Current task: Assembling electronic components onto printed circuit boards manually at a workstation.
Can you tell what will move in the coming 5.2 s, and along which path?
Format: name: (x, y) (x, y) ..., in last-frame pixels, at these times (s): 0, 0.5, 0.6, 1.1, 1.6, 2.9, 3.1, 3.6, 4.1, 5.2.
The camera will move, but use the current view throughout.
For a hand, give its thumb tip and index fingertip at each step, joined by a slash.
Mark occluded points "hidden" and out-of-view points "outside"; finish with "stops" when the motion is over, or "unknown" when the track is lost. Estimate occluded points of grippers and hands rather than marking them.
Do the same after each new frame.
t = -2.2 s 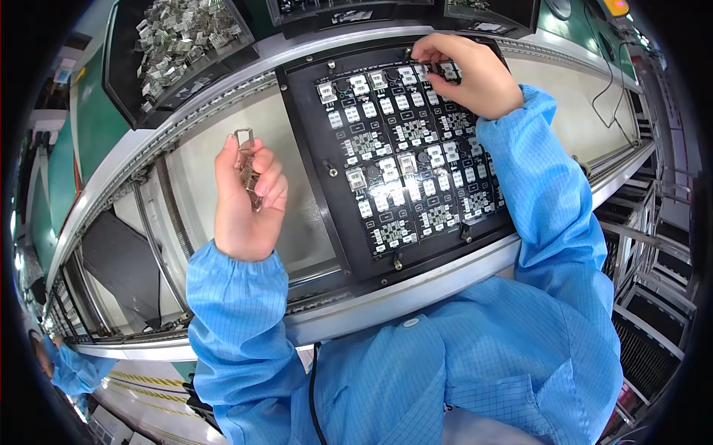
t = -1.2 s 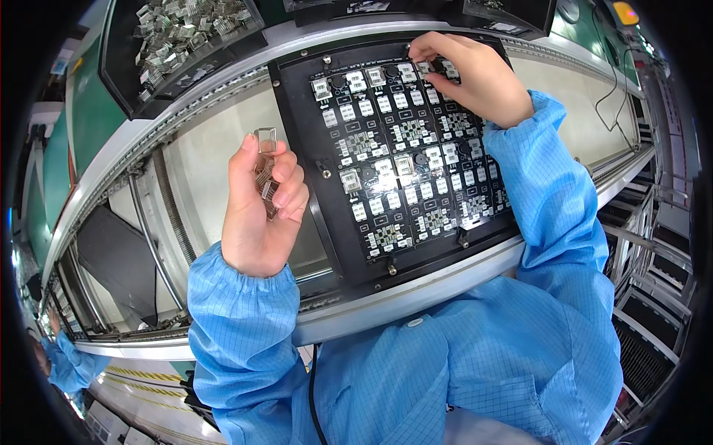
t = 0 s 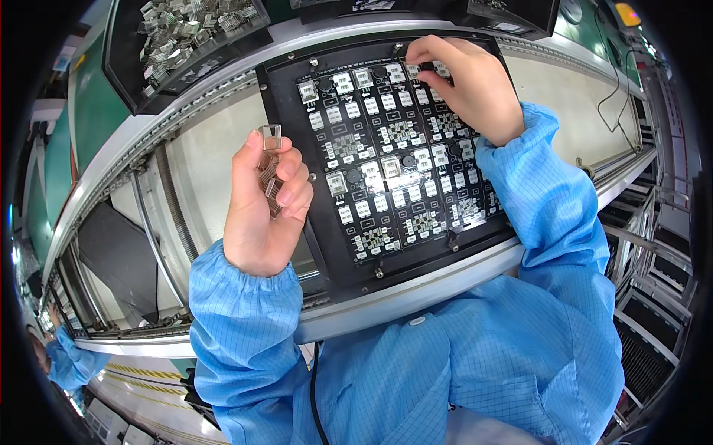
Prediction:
bunch of silver metal connectors: (271, 178) (266, 180) (266, 181) (296, 192) (299, 193) (228, 208) (228, 207) (233, 206) (250, 208) (320, 242)
small silver metal connector: (412, 70) (399, 72) (398, 73) (398, 73) (374, 63) stops
small silver metal connector: (272, 136) (268, 138) (267, 139) (315, 138) (393, 145) (412, 154) (413, 152) (411, 152) (408, 152) hidden
small silver metal connector: hidden hidden hidden hidden hidden hidden hidden hidden (257, 171) (346, 199)
left hand: (243, 128)/(281, 147) (241, 132)/(277, 148) (240, 132)/(276, 148) (291, 139)/(329, 144) (301, 139)/(321, 133) (211, 168)/(250, 151) (212, 167)/(249, 150) (214, 164)/(255, 147) (241, 170)/(281, 147) (325, 218)/(377, 192)
right hand: (426, 74)/(415, 52) (409, 74)/(399, 51) (408, 73)/(399, 52) (413, 84)/(401, 61) (402, 155)/(390, 137) (428, 160)/(404, 144) (428, 161)/(405, 138) (427, 165)/(403, 141) (422, 162)/(403, 141) (372, 199)/(345, 187)

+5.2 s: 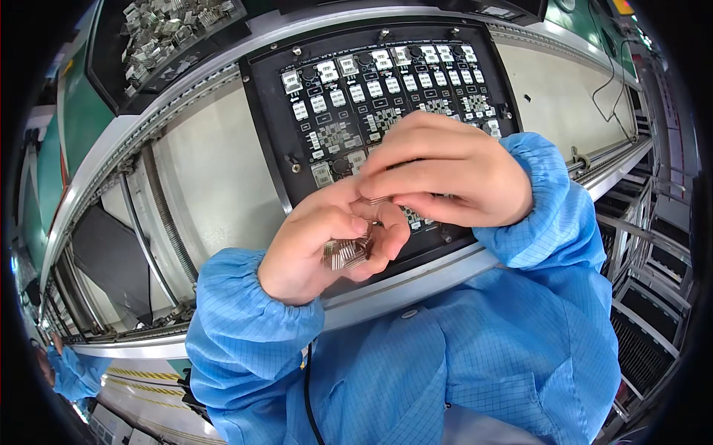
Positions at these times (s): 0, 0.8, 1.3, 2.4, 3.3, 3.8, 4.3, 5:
bunch of silver metal connectors: (349, 249) (376, 251) (368, 215) (375, 217) (381, 214) (385, 211) (394, 210) (384, 169)
small silver metal connector: (378, 201) (429, 89) (446, 51) (429, 51) (421, 52) (419, 52) (428, 49) (428, 49)
small silver metal connector: hidden hidden hidden (398, 182) (404, 179) (407, 175) (414, 166) (459, 105)
left hand: (357, 222)/(407, 193) (393, 226)/(432, 192) (369, 182)/(403, 150) (388, 155)/(419, 161) (395, 154)/(425, 158) (400, 151)/(428, 155) (406, 157)/(412, 140) (378, 141)/(399, 115)
right hand: (405, 201)/(378, 188) (425, 179)/(406, 168) (457, 60)/(438, 44) (439, 55)/(420, 36) (428, 56)/(407, 34) (427, 56)/(412, 36) (418, 169)/(414, 155) (468, 111)/(454, 98)

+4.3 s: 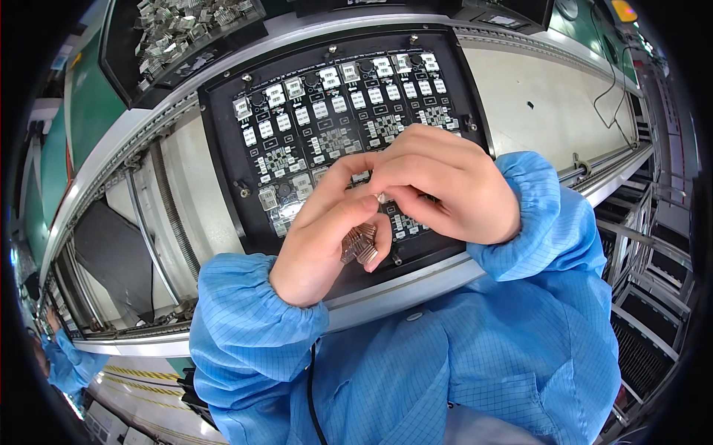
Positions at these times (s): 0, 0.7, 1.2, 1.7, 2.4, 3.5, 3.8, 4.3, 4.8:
black carrier tray with populated circuit panel: (334, 165) (334, 165) (334, 165) (334, 165) (334, 165) (358, 156) (361, 178) (387, 160) (387, 160)
bunch of silver metal connectors: (360, 244) (351, 199) (328, 180) (336, 178) (346, 173) hidden hidden hidden hidden
small silver metal connector: (382, 197) (441, 124) (426, 150) (421, 148) (418, 152) hidden hidden hidden hidden
black slotted carrier tray: hidden hidden hidden hidden hidden hidden (259, 376) (323, 352) (364, 393)
left hand: (370, 188)/(387, 165) (339, 171)/(373, 137) (309, 152)/(338, 122) (322, 151)/(352, 121) (332, 145)/(356, 117) (48, 234)/(41, 199) (181, 390)/(178, 396) (278, 390)/(267, 385) outside
right hand: (388, 200)/(378, 186) (452, 131)/(434, 117) (435, 158)/(412, 136) (430, 155)/(407, 133) (428, 159)/(409, 137) (459, 89)/(459, 69) (453, 107)/(446, 82) (514, 133)/(484, 92) (528, 126)/(506, 90)

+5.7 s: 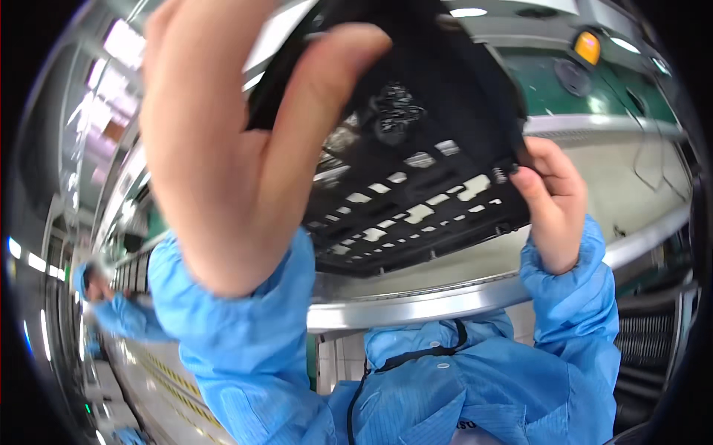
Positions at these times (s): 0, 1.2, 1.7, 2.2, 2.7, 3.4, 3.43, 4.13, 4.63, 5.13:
black slotted carrier tray: (396, 156) (494, 235) (466, 240) (497, 214) (509, 214) (510, 225) (511, 224) (506, 233) (490, 237) (490, 232)
black printed circuit board panel: hidden hidden hidden hidden hidden hidden hidden (641, 253) (615, 238) (620, 236)
left hand: (325, 37)/outside (408, 246)/(428, 243) (395, 235)/(383, 228) (452, 236)/(429, 213) (469, 242)/(440, 211) (458, 250)/(440, 220) (458, 248)/(442, 219) (440, 251)/(428, 223) (441, 258)/(426, 227) (441, 261)/(425, 226)
right hand: (510, 172)/(508, 143) (576, 213)/(567, 216) (663, 231)/(674, 216) unknown

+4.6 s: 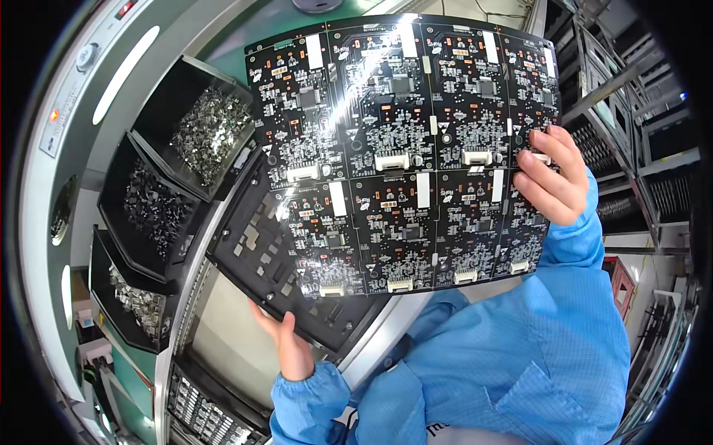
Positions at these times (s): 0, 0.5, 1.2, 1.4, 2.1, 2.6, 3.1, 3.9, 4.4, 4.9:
black slotted carrier tray: (306, 250) (301, 247) (327, 225) (328, 225) (339, 206) (326, 226) stops
black printed circuit board panel: (423, 169) (430, 156) (383, 68) (368, 57) (349, 25) (360, 38) (336, 167) (349, 192) (332, 217) (334, 220)
left hand: (285, 313)/(254, 293) (287, 314)/(253, 293) (295, 313)/(255, 293) (297, 311)/(256, 291) (320, 294)/(268, 270) (310, 298)/(254, 279) (334, 333)/(284, 277) (231, 340)/(230, 292) (329, 330)/(304, 298) (357, 330)/(334, 305)
right hand: (520, 183)/(513, 172) (519, 172)/(519, 154) (462, 75)/(445, 69) (446, 58)/(423, 56) (440, 33)/(424, 31) (451, 48)/(429, 44) (438, 240)/(417, 192) (410, 148)/(393, 133) (404, 156)/(390, 135) (404, 159)/(390, 135)

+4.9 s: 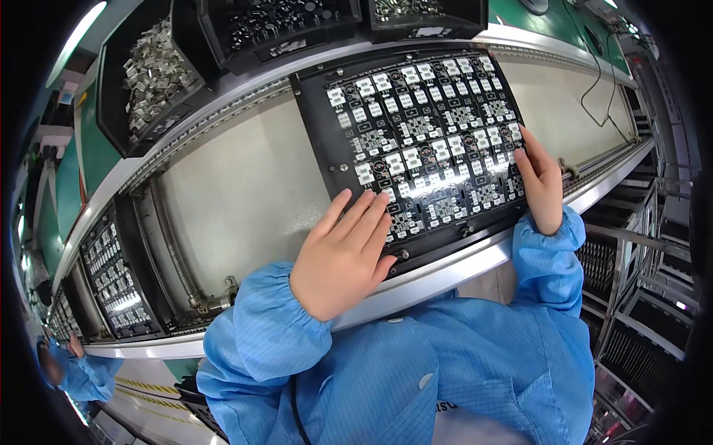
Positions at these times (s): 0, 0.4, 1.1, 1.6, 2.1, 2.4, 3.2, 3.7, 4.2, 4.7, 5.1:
left hand: (385, 262)/(386, 221) (375, 269)/(376, 226) (370, 268)/(368, 229) (364, 237)/(364, 210) (308, 121)/(306, 84) (316, 119)/(324, 87) (296, 134)/(299, 94) (336, 220)/(302, 153) (346, 240)/(335, 160) (241, 34)/(248, 22) (254, 31)/(251, 24)
right hand: (517, 150)/(516, 127) (498, 194)/(495, 151) (500, 214)/(491, 182) (514, 216)/(512, 173) (520, 206)/(521, 157) (439, 92)/(431, 68) (476, 54)/(477, 47) (467, 52)/(472, 47) (407, 10)/outside outside outside

